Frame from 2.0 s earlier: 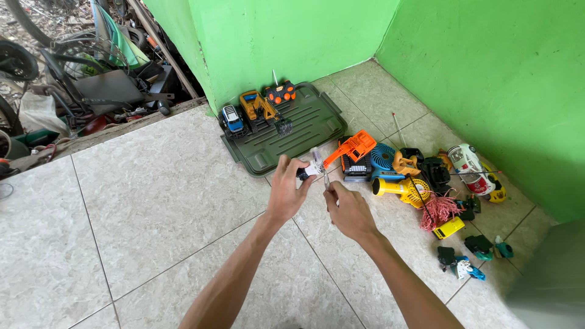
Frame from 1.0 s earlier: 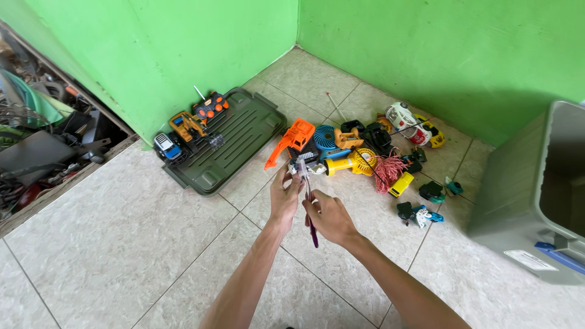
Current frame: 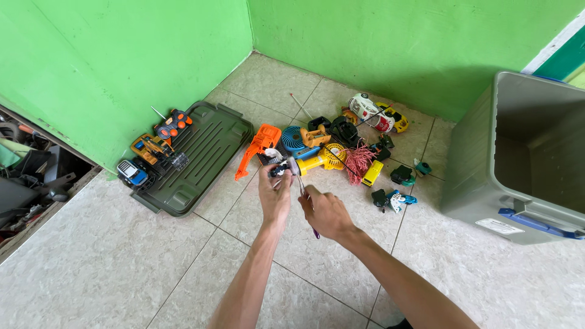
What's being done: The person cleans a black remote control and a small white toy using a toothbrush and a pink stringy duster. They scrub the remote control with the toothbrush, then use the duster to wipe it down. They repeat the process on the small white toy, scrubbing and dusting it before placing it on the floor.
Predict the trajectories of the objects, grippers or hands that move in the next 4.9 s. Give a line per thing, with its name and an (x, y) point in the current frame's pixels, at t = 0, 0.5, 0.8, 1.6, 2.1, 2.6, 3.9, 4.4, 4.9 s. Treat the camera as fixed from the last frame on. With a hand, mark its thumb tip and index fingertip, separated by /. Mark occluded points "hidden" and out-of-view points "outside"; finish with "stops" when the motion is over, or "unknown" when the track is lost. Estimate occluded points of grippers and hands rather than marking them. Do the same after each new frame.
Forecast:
small white and black toy: (282, 168) (278, 162) (279, 165) (293, 169) (291, 167) (291, 171) (284, 171) (298, 175) (323, 181)
purple-handled toothbrush: (304, 195) (302, 199) (298, 201) (306, 186) (310, 189) (308, 190) (303, 202) (318, 181) (344, 173)
left hand: (288, 172)/(280, 166) (286, 173)/(282, 173) (289, 177)/(283, 175) (293, 176)/(289, 178) (288, 173)/(289, 172) (286, 170)/(290, 176) (280, 175)/(292, 182) (292, 177)/(295, 184) (320, 188)/(311, 180)
right hand: (303, 199)/(308, 198) (300, 202)/(305, 205) (295, 200)/(296, 208) (302, 186)/(305, 190) (305, 189)/(308, 194) (303, 192)/(306, 195) (298, 201)/(299, 210) (314, 180)/(314, 186) (333, 175)/(335, 179)

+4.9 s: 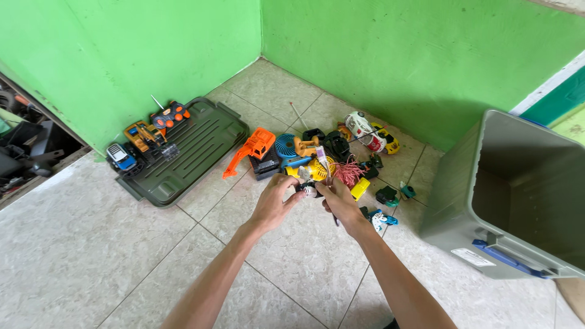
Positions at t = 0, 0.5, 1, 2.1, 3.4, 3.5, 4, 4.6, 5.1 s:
small white and black toy: (307, 189) (322, 176) (345, 166) (357, 170) (333, 158) (331, 160) (316, 165) (305, 169) (296, 168)
purple-handled toothbrush: (329, 185) (350, 179) (356, 186) (361, 180) (350, 170) (349, 165) (344, 174) (344, 183) (328, 186)
left hand: (303, 196)/(296, 187) (329, 182)/(316, 156) (337, 182)/(341, 142) (354, 184)/(353, 142) (328, 175)/(329, 138) (327, 175)/(327, 137) (310, 179)/(314, 144) (307, 182)/(308, 155) (296, 179)/(298, 161)
right hand: (318, 184)/(320, 189) (347, 186)/(340, 187) (356, 194)/(360, 194) (362, 191)/(363, 197) (345, 179)/(348, 185) (345, 176)/(347, 183) (348, 185)/(351, 185) (339, 181)/(343, 179) (325, 188)/(330, 186)

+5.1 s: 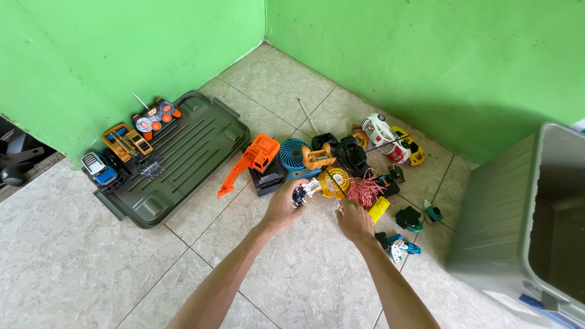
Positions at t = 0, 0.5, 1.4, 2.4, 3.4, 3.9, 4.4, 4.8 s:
small white and black toy: (304, 192) (298, 195) (263, 171) (188, 177) (60, 255) (33, 290) (38, 291) (38, 291)
purple-handled toothbrush: (340, 208) (335, 213) (326, 223) stops
left hand: (304, 206)/(306, 183) (298, 202)/(295, 174) (264, 179)/(254, 160) (180, 193)/(162, 163) (31, 273)/(14, 261) (9, 301)/outside (12, 314)/outside (2, 311)/outside
right hand: (337, 211)/(343, 208) (305, 183)/(303, 180) (273, 178)/(264, 156) (177, 173)/(178, 167) (34, 255)/(34, 247) (31, 280)/(29, 272) (44, 284)/(40, 272) (8, 295)/outside

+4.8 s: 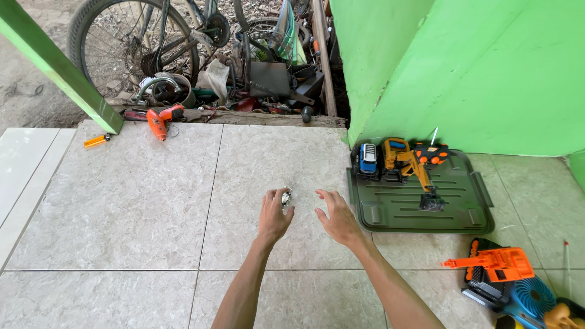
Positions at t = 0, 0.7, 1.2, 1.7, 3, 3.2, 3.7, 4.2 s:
left hand: (292, 208)/(287, 190) (369, 219)/(371, 196) (448, 245)/(456, 220) (508, 284)/(530, 262) outside outside outside outside
right hand: (316, 210)/(317, 190) (401, 225)/(404, 207) (473, 253)/(483, 237) (521, 291)/(536, 275) outside outside outside outside

